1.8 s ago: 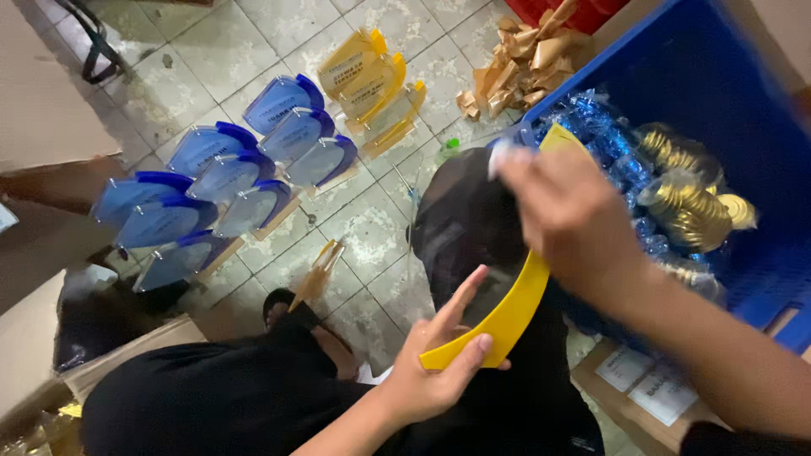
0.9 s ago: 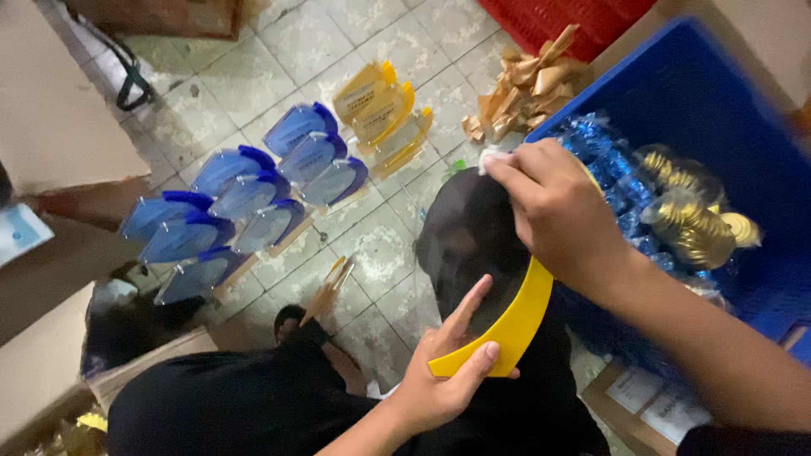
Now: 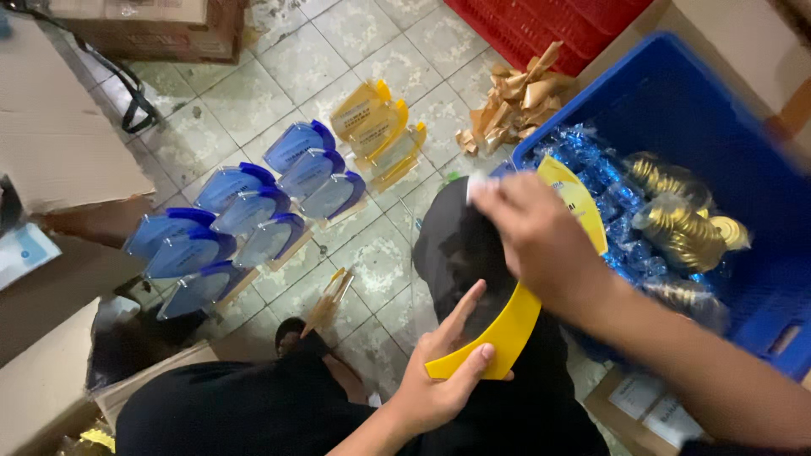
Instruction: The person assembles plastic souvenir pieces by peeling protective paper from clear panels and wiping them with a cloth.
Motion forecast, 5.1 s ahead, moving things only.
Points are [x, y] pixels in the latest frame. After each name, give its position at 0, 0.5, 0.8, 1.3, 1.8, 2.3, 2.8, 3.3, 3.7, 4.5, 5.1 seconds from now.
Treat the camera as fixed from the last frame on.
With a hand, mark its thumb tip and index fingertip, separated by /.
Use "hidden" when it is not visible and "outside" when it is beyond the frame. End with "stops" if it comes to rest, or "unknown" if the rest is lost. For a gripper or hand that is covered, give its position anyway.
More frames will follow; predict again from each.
clear acrylic panel with yellow curved trim: [482, 272] [477, 276] [480, 274] [485, 267] [489, 269] [485, 267] [489, 276] [480, 250] [477, 247] [490, 250] [518, 275]
small white wiping cloth: [479, 187] [475, 245] [472, 181] [496, 158] [523, 177] [485, 283] [489, 249] [449, 282] [450, 285] [409, 235] [460, 257]
left hand: [491, 347]/[479, 282] [490, 349]/[479, 284] [493, 350]/[481, 283] [491, 344]/[485, 282] [492, 343]/[492, 282] [478, 337]/[483, 286] [460, 337]/[474, 279] [456, 314]/[473, 288] [457, 309]/[470, 291] [474, 315]/[484, 289] [487, 324]/[503, 306]
right hand: [503, 222]/[473, 199] [497, 270]/[469, 240] [495, 218]/[465, 202] [517, 203]/[488, 177] [537, 213]/[514, 187] [507, 307]/[483, 287] [504, 285]/[488, 256] [470, 300]/[445, 288] [464, 302]/[444, 289] [439, 254]/[412, 242] [479, 276]/[465, 260]

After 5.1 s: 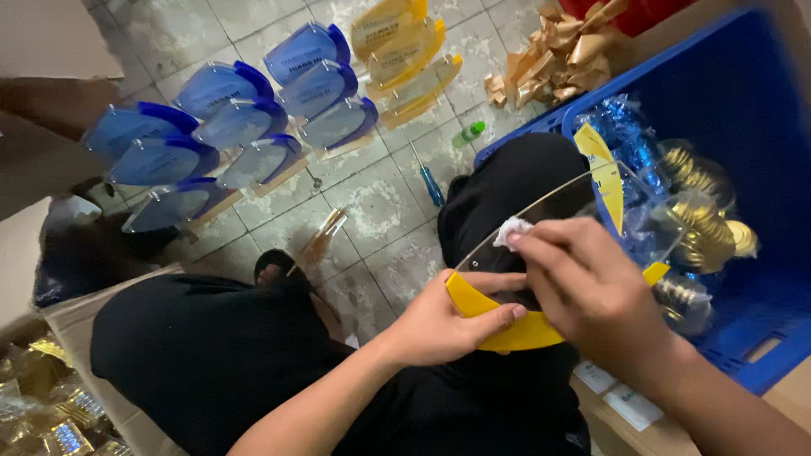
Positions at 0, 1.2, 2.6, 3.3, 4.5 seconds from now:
small white wiping cloth: [511, 232] [518, 252] [537, 208] [533, 210] [551, 188]
left hand: [520, 310]/[535, 290] [520, 313]/[539, 291] [527, 321]/[540, 292] [529, 323]/[544, 300] [536, 312]/[546, 291]
right hand: [530, 257]/[518, 236] [535, 290]/[516, 256] [549, 263]/[523, 240] [534, 250]/[533, 220] [556, 240]/[537, 212]

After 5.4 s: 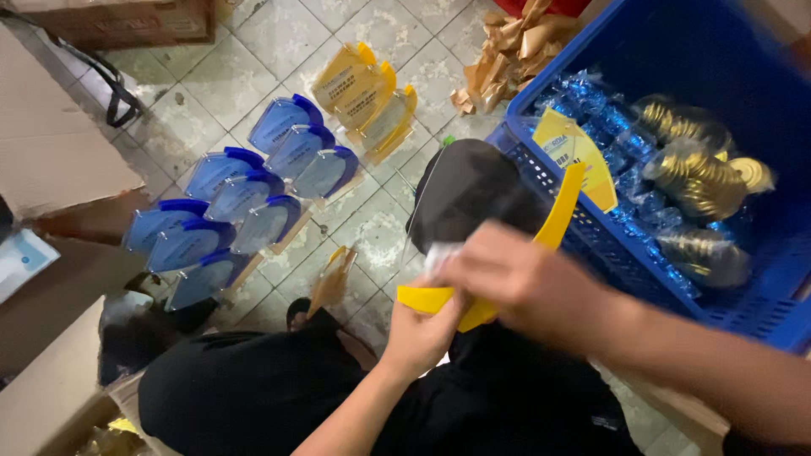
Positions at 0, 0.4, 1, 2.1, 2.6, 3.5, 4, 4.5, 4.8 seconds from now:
small white wiping cloth: [441, 260] [424, 233] [499, 176] [562, 199] [530, 234] [547, 173] [546, 224] [543, 135] [507, 166]
left hand: [471, 287]/[472, 265] [482, 283]/[484, 248] [483, 289]/[482, 248] [456, 297]/[481, 248] [441, 282]/[479, 246] [454, 292]/[479, 248] [450, 295]/[475, 249] [474, 294]/[476, 245] [496, 291]/[479, 243]
right hand: [478, 267]/[448, 255] [462, 246]/[429, 231] [519, 210]/[488, 196] [560, 232]/[552, 213] [539, 258]/[526, 240] [549, 190]/[546, 180] [543, 239]/[541, 224] [547, 158]/[537, 144] [524, 193]/[507, 175]

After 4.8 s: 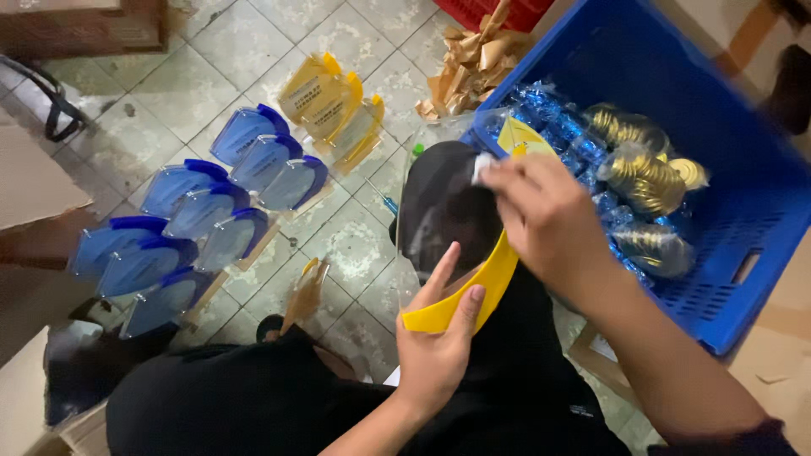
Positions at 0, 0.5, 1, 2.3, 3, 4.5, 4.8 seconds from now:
clear acrylic panel with yellow curved trim: [459, 228] [459, 226] [460, 232] [463, 227] [476, 232] [450, 232] [473, 236]
small white wiping cloth: [483, 168] [487, 141] [484, 142] [447, 166] [498, 209] [488, 277] [409, 234]
left hand: [480, 290]/[459, 245] [479, 291]/[460, 245] [480, 295]/[458, 247] [479, 289]/[471, 253] [481, 287]/[470, 241] [382, 236]/[413, 232] [397, 240]/[399, 273]
right hand: [499, 194]/[483, 177] [503, 170]/[485, 156] [493, 167]/[481, 163] [468, 187]/[447, 182] [512, 215]/[504, 185] [499, 276]/[479, 268] [418, 223]/[412, 214]

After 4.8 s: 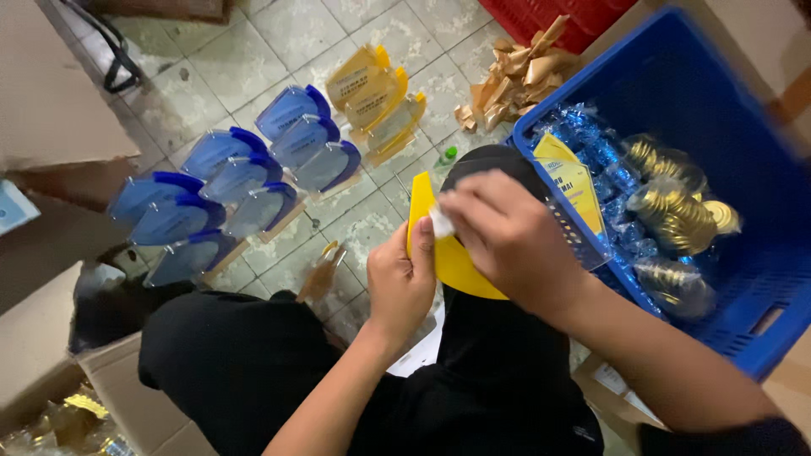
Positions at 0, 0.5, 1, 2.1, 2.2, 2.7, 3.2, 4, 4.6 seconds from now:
clear acrylic panel with yellow curved trim: [501, 234] [494, 230] [501, 235] [502, 232] [507, 228] [515, 222] [495, 216] [500, 224] [502, 220]
small white wiping cloth: [441, 220] [563, 272] [531, 178] [542, 250] [505, 265] [500, 277] [472, 259] [462, 113] [434, 166]
left hand: [426, 227]/[422, 260] [426, 226]/[447, 224] [436, 240]/[455, 235] [429, 238]/[456, 232] [429, 225]/[465, 217] [489, 287]/[478, 199] [474, 273]/[478, 198] [490, 264]/[475, 206] [493, 257]/[477, 231]
right hand: [452, 212]/[447, 203] [572, 282]/[555, 266] [533, 181]/[534, 180] [551, 252]/[549, 259] [520, 261]/[520, 265] [509, 288]/[497, 269] [478, 263]/[468, 249] [470, 113]/[468, 109] [443, 160]/[446, 161]

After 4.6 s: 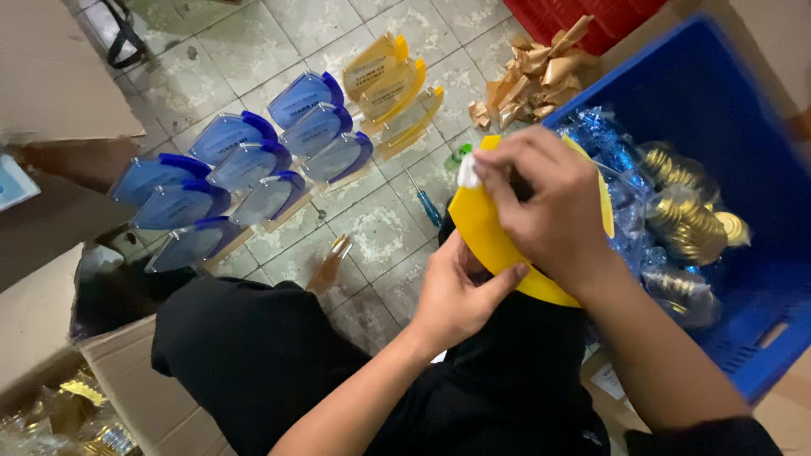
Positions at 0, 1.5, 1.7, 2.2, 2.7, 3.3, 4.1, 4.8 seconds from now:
clear acrylic panel with yellow curved trim: [532, 228] [530, 238] [525, 235] [536, 221] [540, 231] [521, 244] [499, 240] [516, 248]
small white wiping cloth: [470, 170] [504, 147] [460, 200] [514, 299] [485, 283] [502, 162] [480, 254] [506, 275]
left hand: [522, 266]/[505, 238] [534, 286]/[518, 236] [445, 205]/[491, 206] [464, 205]/[495, 197] [443, 226]/[488, 205] [491, 242]/[493, 227] [454, 207]/[471, 202] [474, 221]/[482, 209]
right hand: [480, 164]/[483, 165] [511, 142]/[512, 142] [465, 196]/[466, 191] [526, 295]/[507, 291] [495, 278]/[496, 273] [505, 157]/[508, 153] [487, 258]/[479, 248] [520, 276]/[523, 265]

